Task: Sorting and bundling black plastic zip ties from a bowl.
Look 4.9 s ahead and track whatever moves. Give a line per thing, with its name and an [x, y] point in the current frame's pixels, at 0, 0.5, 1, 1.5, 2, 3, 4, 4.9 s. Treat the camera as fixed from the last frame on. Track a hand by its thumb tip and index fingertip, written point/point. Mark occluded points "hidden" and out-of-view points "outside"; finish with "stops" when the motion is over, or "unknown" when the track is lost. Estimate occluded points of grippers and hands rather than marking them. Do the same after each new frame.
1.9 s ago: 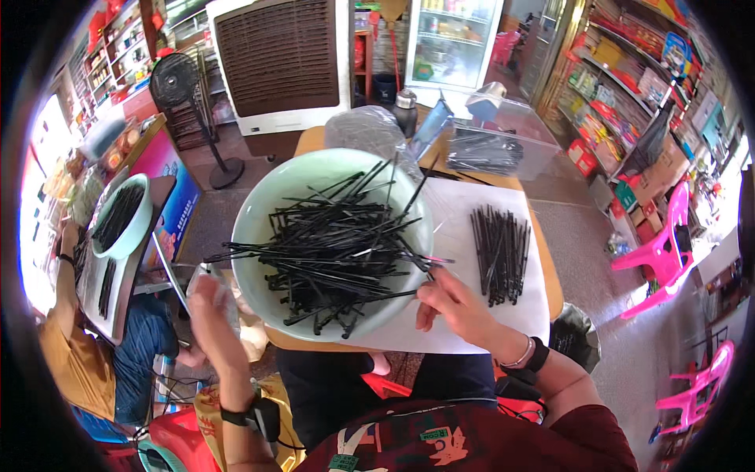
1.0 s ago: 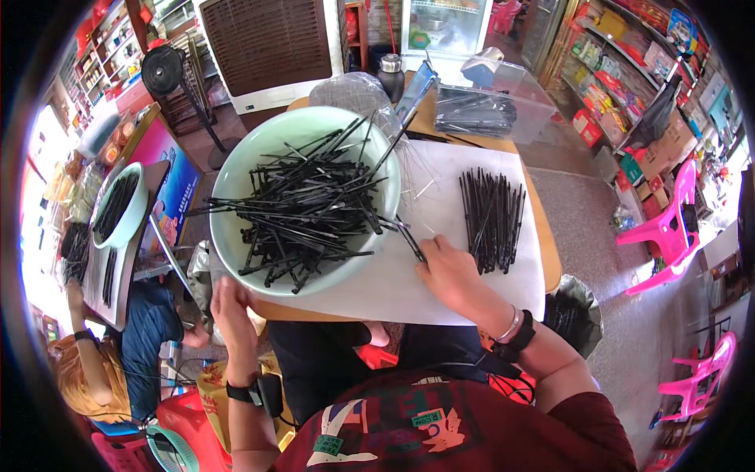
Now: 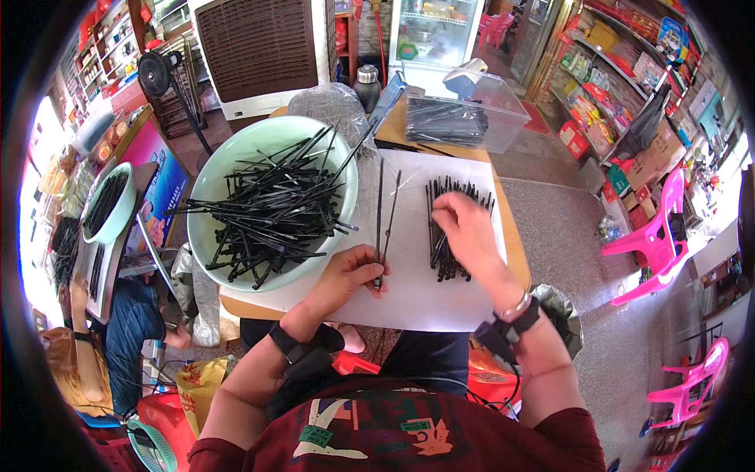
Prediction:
thin silver metal wire: [406, 182] [406, 182] [406, 182] hidden hidden [428, 188] [436, 188] [420, 200]
left hand: [382, 269]/[386, 269] [381, 270]/[386, 266] [379, 272]/[384, 269] [379, 272]/[384, 268] [381, 270]/[385, 268] [379, 275]/[385, 264] [379, 267]/[385, 252] [380, 270]/[386, 248]
right hand: [437, 213]/[439, 206] [412, 180]/[407, 178] [415, 208]/[407, 204] [402, 189]/[401, 187] [409, 202]/[410, 198] [426, 195]/[421, 197] [430, 194]/[424, 191] [413, 208]/[406, 205]

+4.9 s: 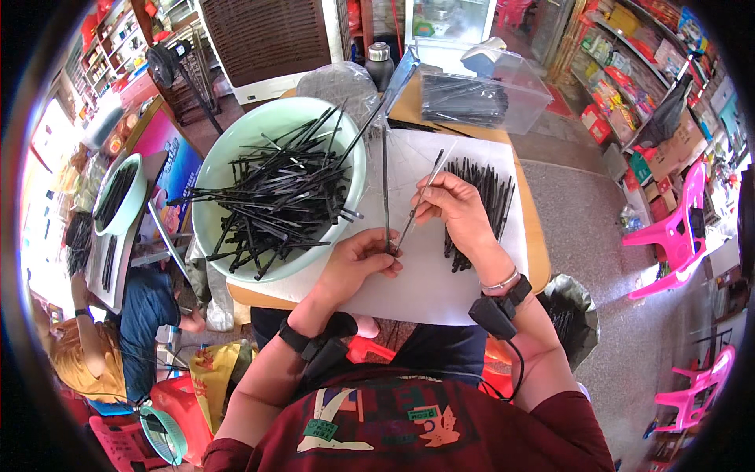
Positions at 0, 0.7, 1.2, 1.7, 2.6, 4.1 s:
black hinged plastic rib: [400, 212] [404, 216] [401, 215] [405, 214] [416, 215] [418, 223]
thin silver metal wire: [432, 183] [437, 186] [430, 194] [427, 201] [424, 210] [425, 198]
left hand: [389, 258]/[396, 235] [387, 264]/[394, 239] [388, 260]/[395, 234] [391, 256]/[399, 235] [400, 252]/[405, 230] [404, 256]/[409, 227]
right hand: [425, 191]/[418, 188] [437, 184]/[436, 178] [435, 185]/[436, 184] [432, 187]/[431, 184] [426, 191]/[424, 190] [426, 196]/[424, 196]

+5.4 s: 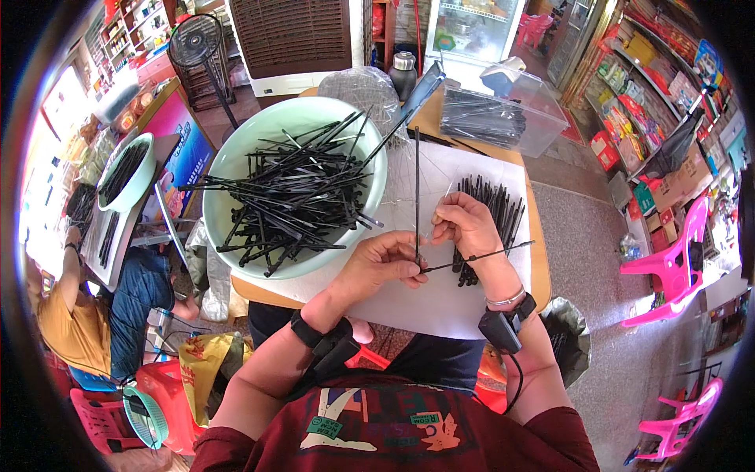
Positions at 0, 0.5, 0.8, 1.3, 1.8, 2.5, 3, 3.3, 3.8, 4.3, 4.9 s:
thin silver metal wire: [438, 212] [435, 221] [433, 221] [435, 219] [436, 211] [431, 226] [427, 224] [426, 229] [426, 229] [426, 235] [452, 192]
left hand: [416, 268]/[423, 242] [415, 269]/[425, 245] [415, 268]/[425, 244] [412, 263]/[421, 236] [412, 265]/[420, 237] [414, 269]/[420, 256] [416, 263]/[417, 255] [416, 263]/[421, 249] [413, 262]/[416, 251] stops
right hand: [443, 205]/[440, 206] [438, 209]/[435, 209] [437, 209]/[435, 210] [441, 206]/[438, 209] [441, 205]/[438, 206] [438, 206]/[435, 208] [431, 215]/[428, 209] [429, 214]/[427, 214] [429, 217]/[425, 218] [425, 225]/[423, 227] [443, 221]/[440, 219]

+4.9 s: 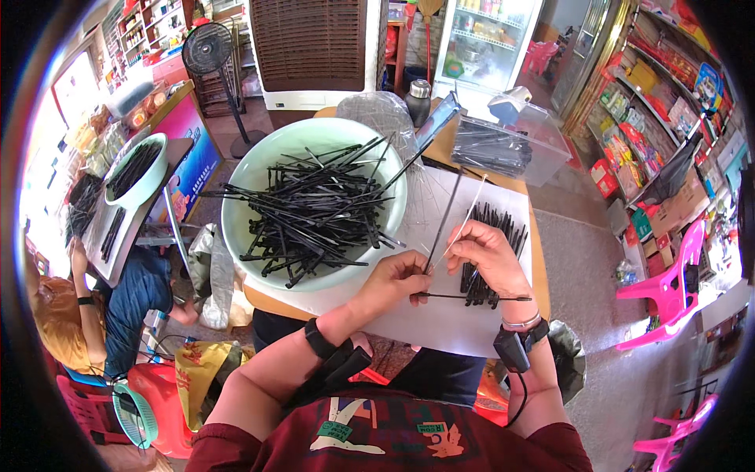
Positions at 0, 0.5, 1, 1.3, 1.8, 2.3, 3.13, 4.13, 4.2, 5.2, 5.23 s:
black hinged plastic rib: [439, 264] [442, 267] [433, 268] [439, 265] [441, 268] [438, 267] [505, 250] hidden hidden hidden hidden
thin silver metal wire: [465, 219] [466, 238] [471, 234] [482, 251] [479, 244] [472, 240] hidden hidden hidden hidden hidden
black hinged plastic rib: hidden hidden hidden hidden hidden hidden hidden [358, 144] [385, 161] [444, 257] [443, 255]
left hand: [429, 280]/[428, 277] [437, 277]/[432, 275] [440, 271]/[439, 272] [447, 285]/[446, 280] [451, 287]/[453, 277] [445, 280]/[445, 278] [437, 288]/[440, 275] [409, 283]/[412, 279] [409, 283]/[412, 279] [448, 296]/[452, 290] [441, 291]/[444, 285]
right hand: [456, 246]/[452, 243] [461, 298]/[450, 258] [460, 261]/[456, 265] [469, 269]/[461, 259] [465, 269]/[462, 268] [456, 262]/[456, 265] [499, 244]/[507, 246] [384, 118]/[386, 122] [394, 110]/[394, 116] [465, 238]/[457, 244] [465, 235]/[457, 240]

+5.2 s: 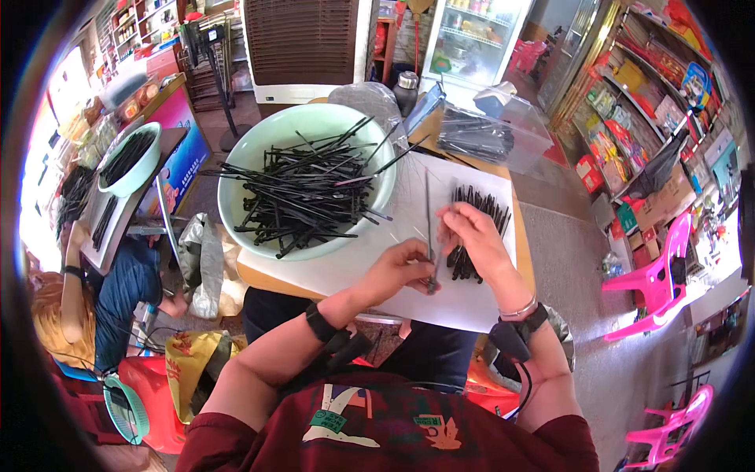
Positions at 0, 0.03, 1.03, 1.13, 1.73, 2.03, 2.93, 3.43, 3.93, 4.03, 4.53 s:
black hinged plastic rib: [431, 234] [430, 232] [413, 221] [412, 219] [412, 220] [411, 220] [425, 235] [405, 233] [419, 233] [412, 241] [409, 246]
thin silver metal wire: hidden hidden [452, 209] [457, 201] [483, 211] [471, 214] [440, 241] [440, 215] [446, 217] [446, 220] [451, 223]
left hand: [435, 271]/[439, 266] [428, 266]/[431, 261] [403, 271]/[399, 261] [401, 271]/[399, 261] [398, 272]/[403, 255] [398, 271]/[405, 248] [399, 278]/[408, 259] [400, 271]/[397, 264] [412, 262]/[410, 257] stops
right hand: [450, 215]/[442, 221] [450, 213]/[443, 218] [468, 191]/[470, 184] [462, 202]/[465, 193] [475, 214]/[472, 207] [452, 223]/[447, 219] [429, 236]/[422, 237] [424, 247]/[418, 240] [419, 253]/[418, 250] [420, 254]/[419, 250] [432, 249]/[426, 244]

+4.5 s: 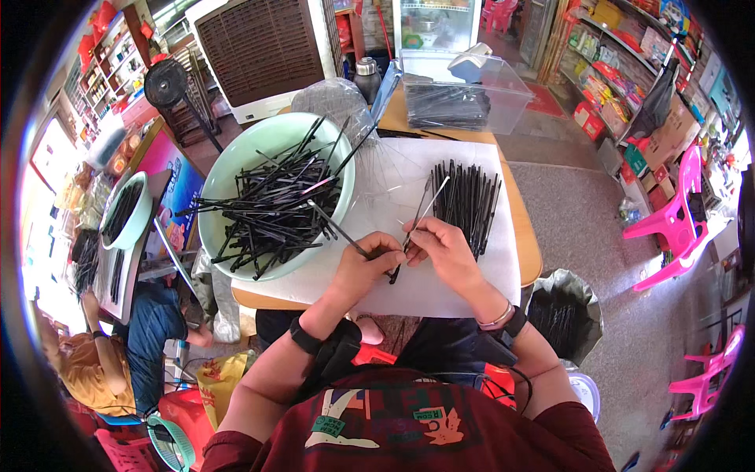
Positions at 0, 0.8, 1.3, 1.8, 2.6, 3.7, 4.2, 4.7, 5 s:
black hinged plastic rib: [389, 238] [399, 237] [467, 191] hidden hidden hidden hidden hidden hidden
thin silver metal wire: [429, 205] [414, 231] hidden hidden hidden hidden hidden hidden hidden
black hinged plastic rib: [339, 170] [339, 170] [339, 170] [344, 166] [421, 211] [370, 234] [366, 229] [362, 228] [371, 215]
left hand: [399, 253]/[398, 250] [411, 255]/[414, 242] [414, 260]/[415, 242] [383, 257]/[387, 253] [366, 243]/[387, 246] [347, 263]/[349, 262] [347, 270]/[356, 263] [356, 267]/[364, 262] [370, 259]/[378, 249]
right hand: [414, 237]/[407, 232] [417, 224]/[419, 225] [457, 197]/[467, 192] [326, 178]/[327, 173] [476, 154]/[475, 145] [437, 229]/[439, 222] [422, 198]/[421, 193] [429, 179]/[423, 173] [440, 152]/[440, 150]

